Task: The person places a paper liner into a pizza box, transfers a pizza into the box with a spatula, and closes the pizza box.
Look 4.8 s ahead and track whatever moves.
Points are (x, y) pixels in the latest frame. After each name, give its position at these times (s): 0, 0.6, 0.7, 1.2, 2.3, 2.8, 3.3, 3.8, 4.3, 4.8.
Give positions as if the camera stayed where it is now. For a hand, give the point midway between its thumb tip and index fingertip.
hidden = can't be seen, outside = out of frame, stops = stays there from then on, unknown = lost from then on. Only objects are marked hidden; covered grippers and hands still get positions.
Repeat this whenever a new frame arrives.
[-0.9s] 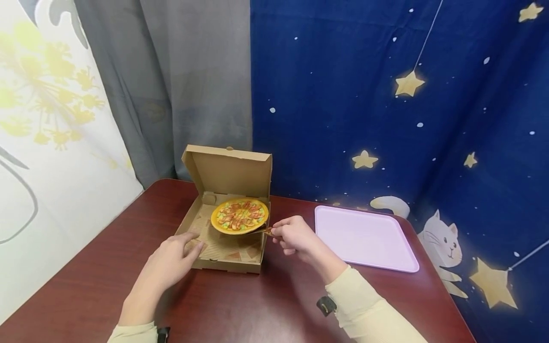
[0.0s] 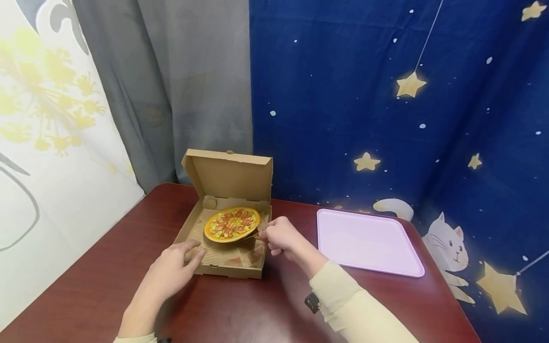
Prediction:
metal spatula with wooden handle: (255, 236) (252, 233) (252, 233) (254, 231) (254, 224) (252, 224) (251, 230) (260, 237) (270, 243) (274, 242)
left hand: (198, 249) (197, 249) (197, 249) (196, 247) (196, 244) (199, 243) (201, 239) (205, 235) stops
right hand: (254, 238) (251, 235) (251, 236) (253, 234) (253, 227) (252, 226) (263, 229) (272, 237) (289, 241) (299, 243)

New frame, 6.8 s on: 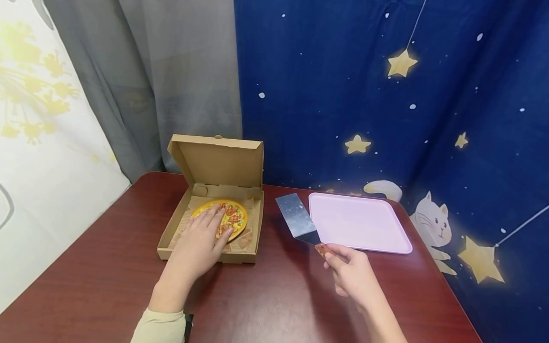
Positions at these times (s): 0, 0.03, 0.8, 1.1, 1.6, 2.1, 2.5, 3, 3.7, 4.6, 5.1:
metal spatula with wooden handle: (300, 222) (300, 222) (312, 223) (318, 224) (320, 225) (323, 227) (328, 226) (331, 226) (337, 226) (360, 228) (366, 228)
left hand: (223, 221) (222, 222) (225, 221) (225, 222) (227, 223) (228, 222) (231, 223) (232, 225) (233, 225) (233, 227) (239, 230)
right hand: (319, 251) (320, 251) (330, 251) (336, 252) (338, 254) (341, 255) (345, 256) (349, 256) (354, 253) (375, 255) (382, 254)

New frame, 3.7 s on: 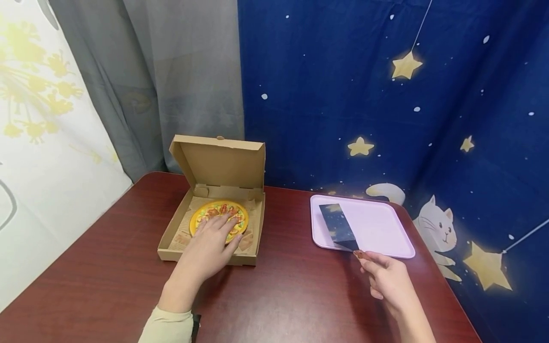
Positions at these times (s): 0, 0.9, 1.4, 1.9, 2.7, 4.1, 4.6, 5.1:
metal spatula with wooden handle: (340, 230) (363, 232) (369, 232) (377, 231) (382, 233) (383, 232) (386, 235) (386, 235)
right hand: (357, 258) (378, 260) (385, 259) (391, 256) (396, 254) (400, 242) (382, 240) (372, 241)

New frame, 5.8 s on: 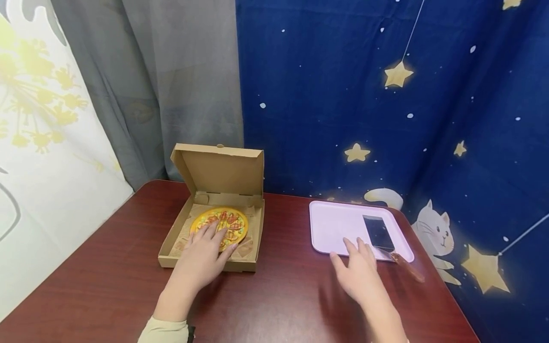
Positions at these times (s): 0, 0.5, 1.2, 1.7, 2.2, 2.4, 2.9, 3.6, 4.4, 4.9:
round yellow toy pizza: (219, 228) (219, 228) (219, 228) (219, 228) (219, 228) (219, 228) (222, 233) (232, 239) (241, 244) (249, 247)
cardboard pizza box: (216, 210) (216, 210) (216, 210) (216, 210) (217, 210) (217, 209) (222, 212) (234, 219) (246, 223) (253, 226)
left hand: (225, 238) (200, 239) (180, 245) (176, 248) (175, 252) (175, 253) (179, 255) (185, 265) (194, 272) (202, 278)
right hand: (335, 248) (306, 251) (276, 255) (251, 267) (242, 274) (242, 274) (245, 276) (257, 288) (270, 296) (278, 301)

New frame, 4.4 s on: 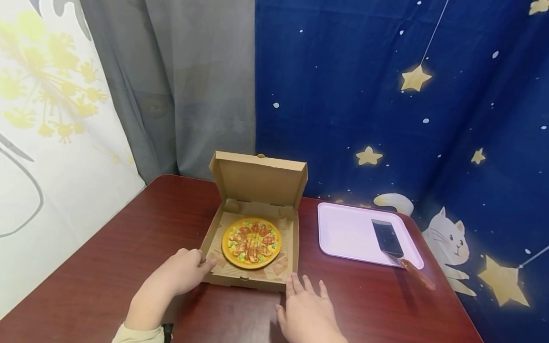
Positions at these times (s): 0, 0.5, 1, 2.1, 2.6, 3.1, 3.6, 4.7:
left hand: (203, 268) (211, 274) (211, 275) (210, 276) (211, 273) (212, 259) (206, 205) (229, 194)
right hand: (277, 295) (285, 301) (287, 302) (287, 301) (286, 300) (291, 271) (305, 221) (299, 211)

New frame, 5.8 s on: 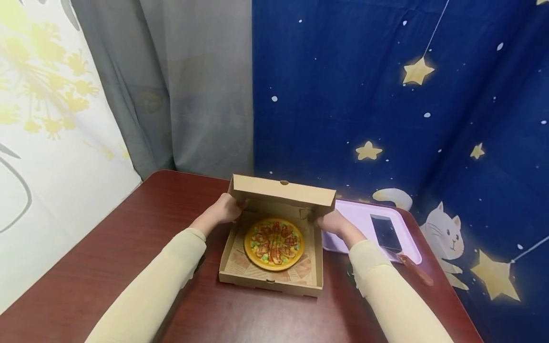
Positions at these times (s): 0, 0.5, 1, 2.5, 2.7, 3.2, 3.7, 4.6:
cardboard pizza box: (276, 232) (275, 238) (275, 242) (274, 243) stops
left hand: (242, 200) (241, 202) (242, 203) (241, 210) (241, 209) (233, 215) (227, 222) (235, 242)

